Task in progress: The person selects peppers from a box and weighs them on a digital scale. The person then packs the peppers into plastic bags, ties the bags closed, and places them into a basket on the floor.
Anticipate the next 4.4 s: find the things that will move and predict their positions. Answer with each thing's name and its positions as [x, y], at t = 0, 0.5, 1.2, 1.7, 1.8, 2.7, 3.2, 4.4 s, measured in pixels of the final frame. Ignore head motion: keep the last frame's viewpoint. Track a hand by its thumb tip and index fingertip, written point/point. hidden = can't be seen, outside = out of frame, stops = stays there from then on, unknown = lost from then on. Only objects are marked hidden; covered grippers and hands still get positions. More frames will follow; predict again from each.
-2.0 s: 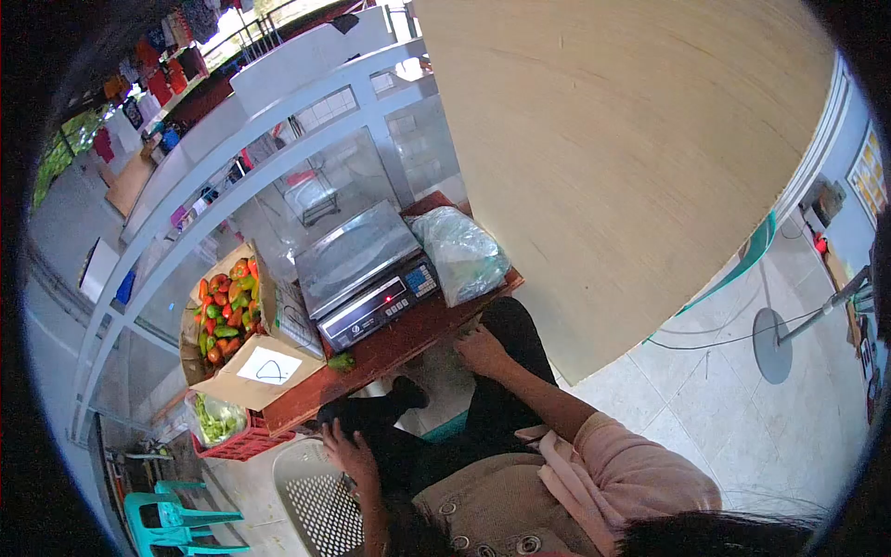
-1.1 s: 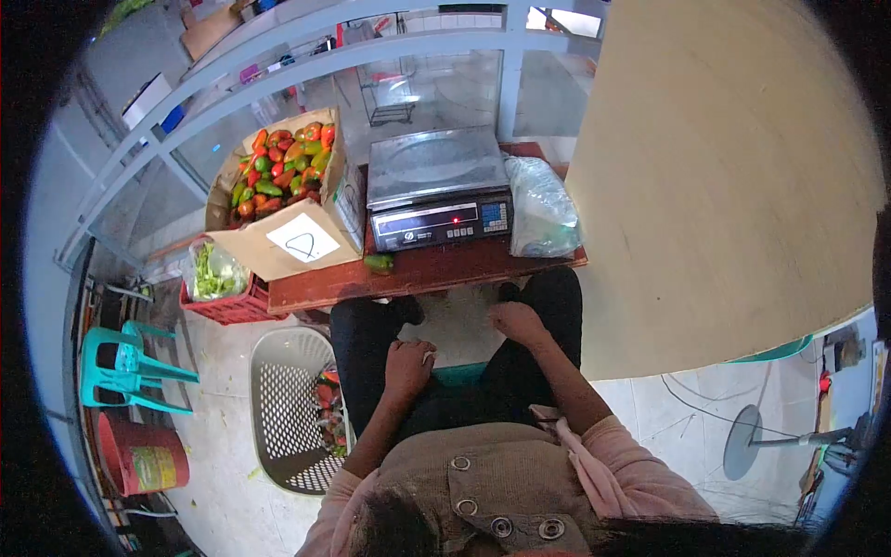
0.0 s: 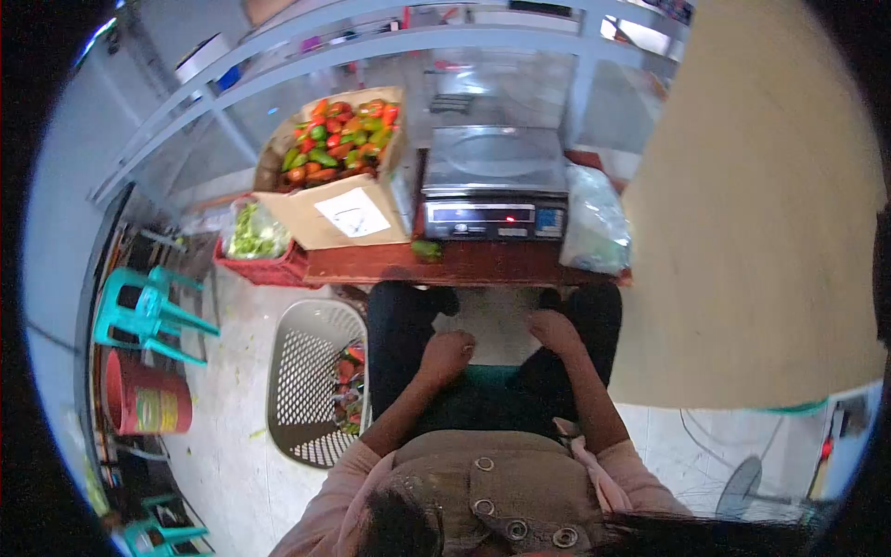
clear plastic bag: hidden hidden [600, 201] [628, 173] [641, 146] [475, 326] [454, 290] [464, 318]
left hand: [472, 349]/[473, 344] [472, 350]/[472, 344] [472, 351]/[473, 347] [472, 351]/[472, 344] [474, 350]/[473, 344] [504, 324]/[508, 296] [423, 243]/[429, 228] [444, 302]/[447, 293]
right hand: [530, 326]/[529, 319] [596, 262]/[600, 256] [608, 207]/[610, 206] [661, 151]/[655, 157] [669, 148]/[664, 148] [497, 340]/[497, 330] [517, 336]/[517, 328] [546, 288]/[544, 290]

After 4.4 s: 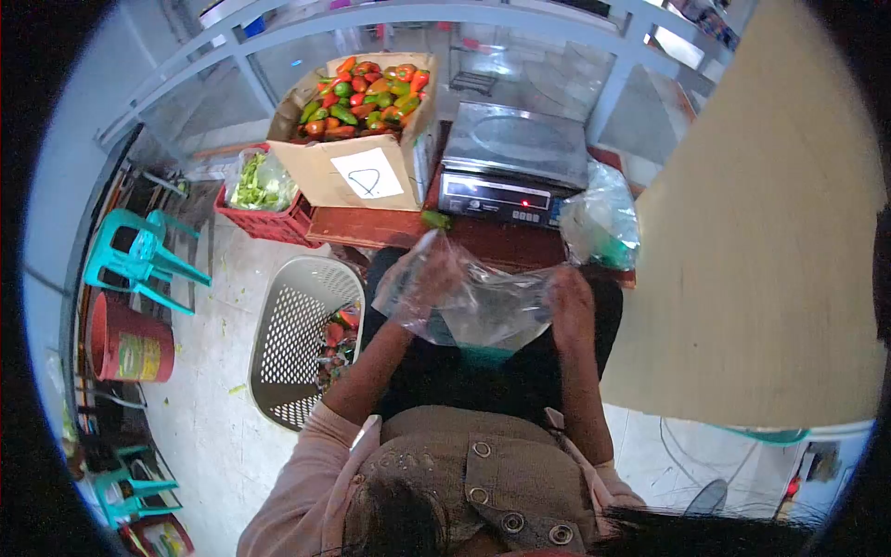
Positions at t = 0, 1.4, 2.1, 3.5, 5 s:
clear plastic bag: [471, 295] [480, 309] [484, 317] [491, 290] [481, 290]
left hand: [451, 276]/[454, 267] [483, 316]/[478, 316] [483, 325]/[477, 309] [473, 308]/[477, 314] [460, 280]/[459, 272]
right hand: [559, 276]/[556, 278] [493, 313]/[490, 317] [509, 303]/[510, 305] [521, 303]/[526, 290] [514, 303]/[522, 294]

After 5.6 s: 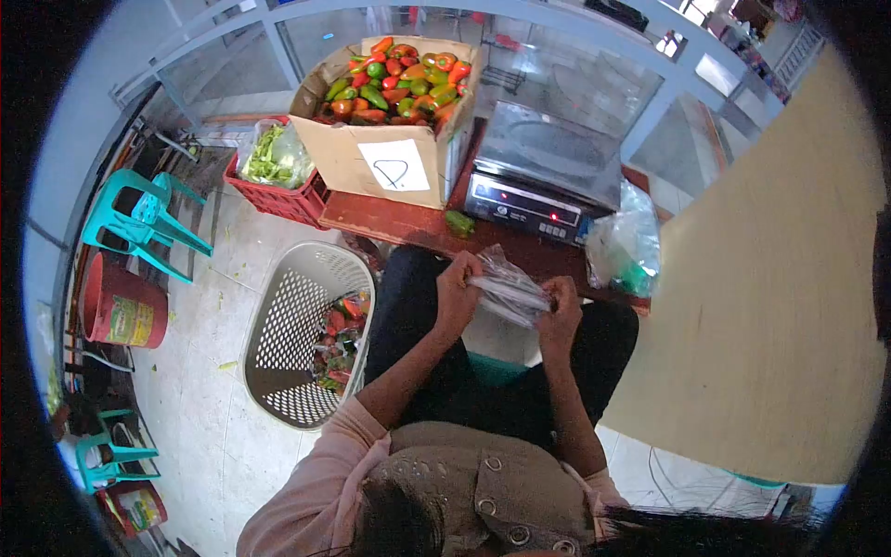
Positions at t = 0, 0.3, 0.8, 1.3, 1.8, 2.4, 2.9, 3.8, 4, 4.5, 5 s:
clear plastic bag: [508, 290] [507, 295] [516, 301] [524, 307] [529, 306] [525, 300] [524, 296] [520, 303] [518, 297] [517, 306] [512, 305]
slender green pepper: hidden hidden hidden hidden hidden hidden hidden hidden [418, 42] [573, 156] [556, 158]
left hand: [480, 281]/[476, 275] [490, 310]/[489, 295] [498, 300]/[500, 292] [503, 303]/[504, 296] [508, 302]/[507, 298] [505, 296]/[506, 295] [502, 293]/[504, 293] [505, 296]/[504, 297] [497, 293]/[498, 291] [498, 298]/[495, 295] [491, 300]/[491, 298]
right hand: [543, 309]/[550, 288] [508, 293]/[512, 265] [445, 226]/[442, 206] [483, 162]/[486, 145] [490, 89]/[490, 77] [379, 85]/[372, 75] [384, 108]/[371, 89] [374, 106]/[383, 89] [402, 58]/[420, 49] [569, 158]/[579, 148] [604, 191]/[615, 176]

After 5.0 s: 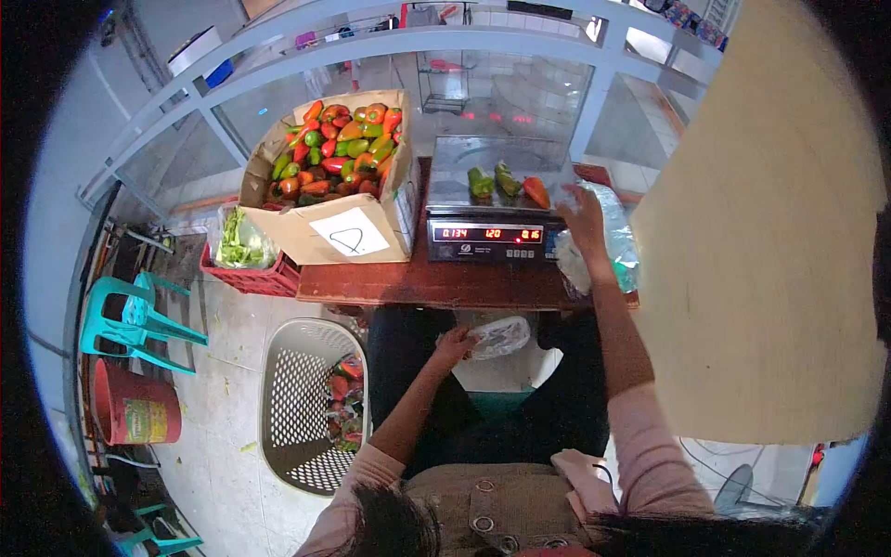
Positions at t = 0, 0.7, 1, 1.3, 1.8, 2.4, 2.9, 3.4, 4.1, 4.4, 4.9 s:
clear plastic bag: [498, 337] [496, 354] [506, 351] [509, 348] [499, 336] [508, 335] [501, 345] [492, 357] [495, 359] [503, 349] [493, 335]
slender green pepper: [507, 181] [507, 181] [507, 181] [507, 181] [507, 181] [507, 181] [507, 181] [507, 181] [507, 181] [499, 211] [484, 268]
small orange-red pepper: hidden hidden hidden hidden hidden [508, 126] [517, 168] stops
right hand: [558, 205]/[566, 186] [528, 343]/[524, 332] [528, 333]/[526, 326] [494, 257]/[493, 253] [348, 178]/[347, 173] [501, 129]/[508, 116] [532, 157]/[537, 150] [584, 280]/[583, 279] [522, 211]/[527, 202] [465, 185]/[491, 171] [454, 192]/[473, 177]

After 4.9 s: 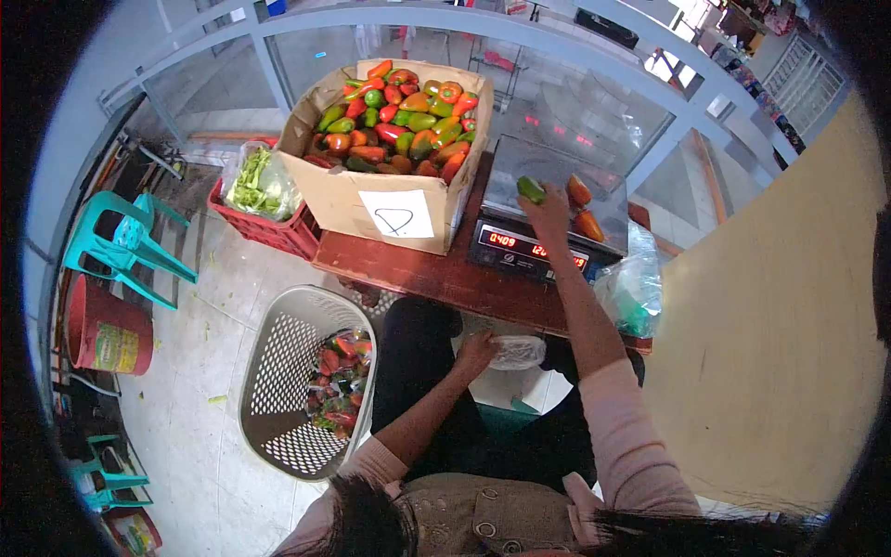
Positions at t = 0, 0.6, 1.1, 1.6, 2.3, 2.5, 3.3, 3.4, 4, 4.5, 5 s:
clear plastic bag: [517, 352] [452, 368] [474, 356] [525, 343] [539, 355] [536, 358] [515, 363] [507, 359] [493, 357] [497, 357] [489, 347]
stubby green pepper: [530, 189] [466, 358] [474, 372] [510, 337] [523, 344] [513, 342] [501, 348] [499, 349] [489, 353] [491, 355] hidden
slender green pepper: [527, 285] [490, 359] [507, 354] [524, 348] [531, 347] hidden hidden hidden hidden hidden hidden
long orange-red pepper: [588, 226] [588, 226] [588, 226] [588, 226] [588, 226] [588, 226] [588, 226] [588, 226] [584, 212] [522, 352] [513, 369]
left hand: [499, 346]/[495, 339] [443, 350]/[447, 347] [459, 352]/[460, 345] [523, 384]/[522, 366] [545, 396]/[542, 391] [544, 389]/[538, 380] [511, 362]/[504, 366] [500, 356]/[495, 363] [478, 342]/[480, 354] [484, 341]/[490, 350] [482, 350]/[483, 361]
right hand: [519, 200]/[539, 190] [493, 382]/[480, 353] [473, 395]/[473, 360] [553, 350]/[528, 334] [550, 343]/[540, 323] [545, 344]/[531, 336] [497, 377]/[497, 360] [503, 378]/[501, 361] [571, 214]/[587, 203] [524, 356]/[531, 339] [481, 352]/[482, 342]

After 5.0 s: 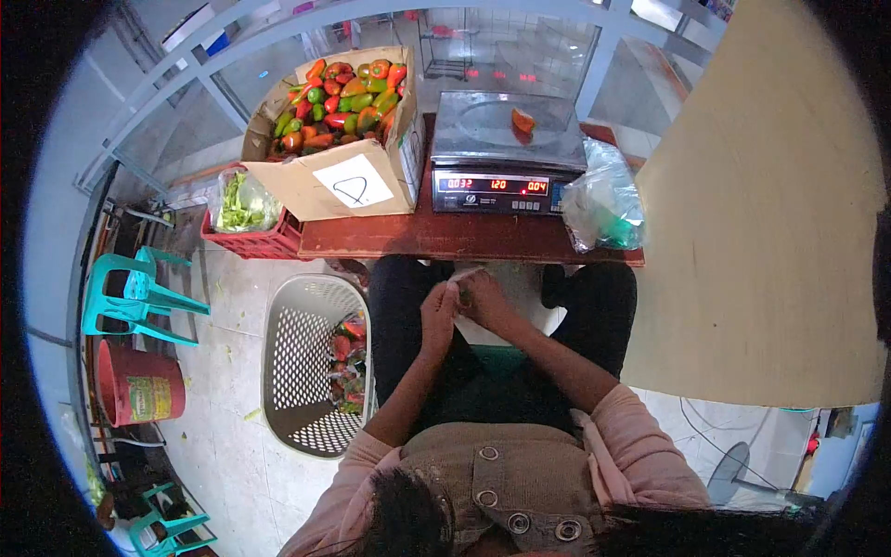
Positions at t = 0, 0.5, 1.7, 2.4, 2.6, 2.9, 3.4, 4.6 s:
clear plastic bag: [464, 283] [470, 304] [466, 288] [472, 292] [467, 276] [494, 264] [467, 261] [493, 268]
long orange-red pepper: [490, 297] [484, 315] hidden hidden hidden hidden hidden [502, 324]
small orange-red pepper: [522, 121] [522, 121] [498, 294] [488, 279] [485, 274] hidden hidden [498, 260]
left hand: [452, 284]/[457, 295] [466, 298]/[474, 298] [449, 289]/[462, 283] [460, 291]/[467, 283] [438, 259]/[448, 255] [487, 232]/[497, 225] [493, 260]/[482, 231] [469, 245]/[481, 262]
right hand: [460, 291]/[460, 281] [460, 277]/[464, 271] [499, 309]/[501, 282] [475, 297]/[483, 285] [489, 284]/[486, 260] [498, 254]/[492, 220] [470, 244]/[455, 224] [544, 242]/[515, 240]

